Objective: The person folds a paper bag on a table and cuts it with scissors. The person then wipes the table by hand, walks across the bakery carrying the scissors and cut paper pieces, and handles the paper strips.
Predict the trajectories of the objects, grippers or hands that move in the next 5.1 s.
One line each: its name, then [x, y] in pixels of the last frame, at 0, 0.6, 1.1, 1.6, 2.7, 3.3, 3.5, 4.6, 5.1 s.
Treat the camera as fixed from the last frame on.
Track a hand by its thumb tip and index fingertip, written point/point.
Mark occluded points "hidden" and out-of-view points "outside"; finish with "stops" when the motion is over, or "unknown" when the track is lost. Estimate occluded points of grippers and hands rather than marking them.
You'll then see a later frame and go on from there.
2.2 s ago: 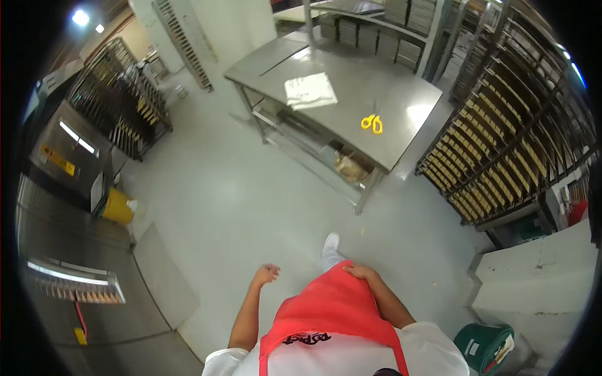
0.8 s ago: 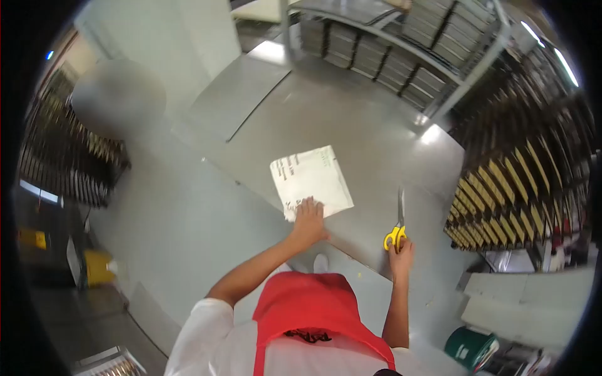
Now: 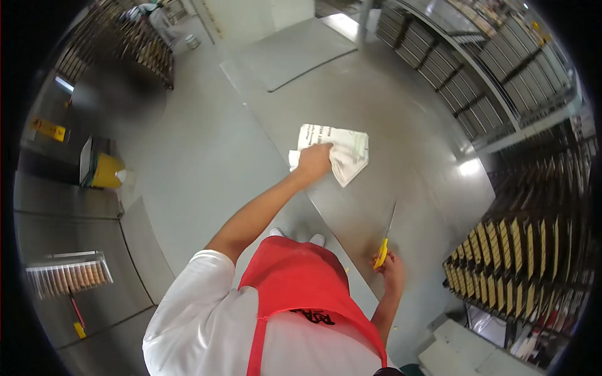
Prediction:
yellow-handled scissors: [385, 243] [280, 136] [155, 116] [132, 99] [159, 80] [169, 39] [167, 34] [171, 4] outside
folded white printed bag piece: [334, 153] [211, 150] [140, 139] [124, 111] [109, 112] [127, 100] [134, 81] [164, 18] [169, 1]
left hand: [327, 158]/[327, 150] [214, 154]/[219, 151] [146, 138]/[155, 137] [128, 116]/[131, 116] [111, 110]/[110, 115] [129, 99]/[129, 101] [135, 81]/[135, 83] [163, 20]/[164, 20] [169, 3]/[171, 3]
right hand: [382, 254]/[380, 251] [275, 151]/[276, 152] [146, 130]/[152, 129] [129, 106]/[131, 108] [153, 81]/[156, 85] [164, 40]/[166, 42] [163, 35]/[165, 37] [170, 3]/[172, 4] outside

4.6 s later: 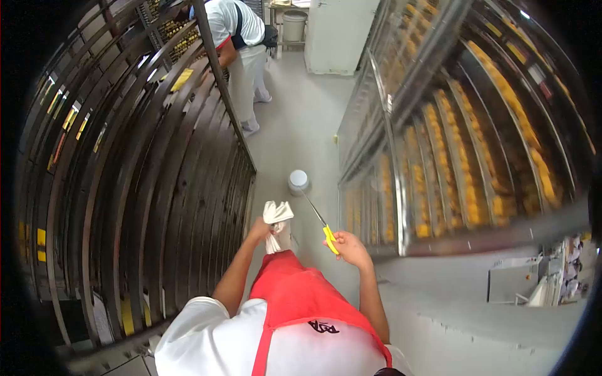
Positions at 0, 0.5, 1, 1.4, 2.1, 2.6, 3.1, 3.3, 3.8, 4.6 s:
yellow-handled scissors: [325, 228] [342, 134] [345, 71] [336, 49] [329, 12] outside outside outside [295, 2] hidden
folded white printed bag piece: [277, 226] [310, 123] [329, 85] [312, 54] [310, 16] [291, 7] [276, 2] [270, 1] [262, 4] outside
left hand: [272, 229]/[275, 222] [306, 121]/[310, 125] [326, 85]/[327, 85] [311, 55]/[314, 55] [307, 17]/[309, 17] [291, 8]/[292, 8] [278, 2]/[277, 3] [272, 1]/[271, 2] [264, 3]/[264, 4] outside/[271, 0]
right hand: [326, 241]/[329, 243] [338, 143]/[339, 147] [345, 77]/[345, 78] [333, 51]/[333, 54] [328, 12]/[327, 16] outside outside [284, 1]/[283, 2] [293, 3]/[297, 4] [272, 27]/[273, 27]

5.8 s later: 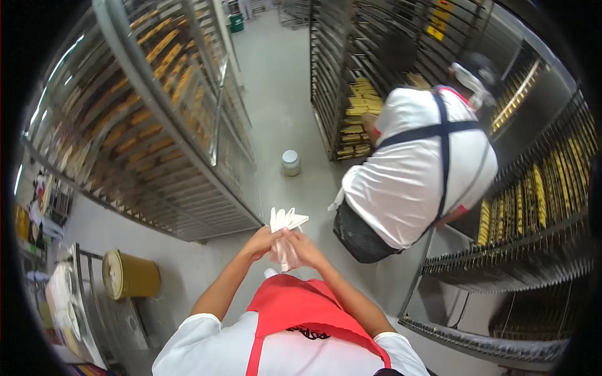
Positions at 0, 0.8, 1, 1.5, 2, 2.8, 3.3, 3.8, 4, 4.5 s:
folded white printed bag piece: [285, 233] [226, 204] [221, 212] [248, 208] [261, 226] [244, 210] [239, 222] [230, 202] [239, 169] [260, 115]
folded white bag piece: hidden [249, 202] [249, 208] [255, 241] [279, 229] [278, 215] [241, 192] [237, 144] [255, 128] [278, 104]
left hand: [284, 231]/[287, 235] [227, 196]/[231, 199] [221, 200]/[224, 204] [254, 211]/[264, 216] [265, 233]/[265, 229] [249, 202]/[253, 210] [245, 201]/[258, 208] [253, 167]/[261, 173] [262, 154]/[269, 160] [257, 102]/[262, 105]
right hand: [284, 230]/[284, 238] [253, 195]/[250, 201] [255, 205]/[258, 214] [262, 237]/[267, 235] [283, 229]/[287, 226] [285, 213]/[287, 202] [230, 179]/[213, 172] [196, 111]/[178, 113] [202, 79]/[176, 92] [262, 92]/[261, 93]

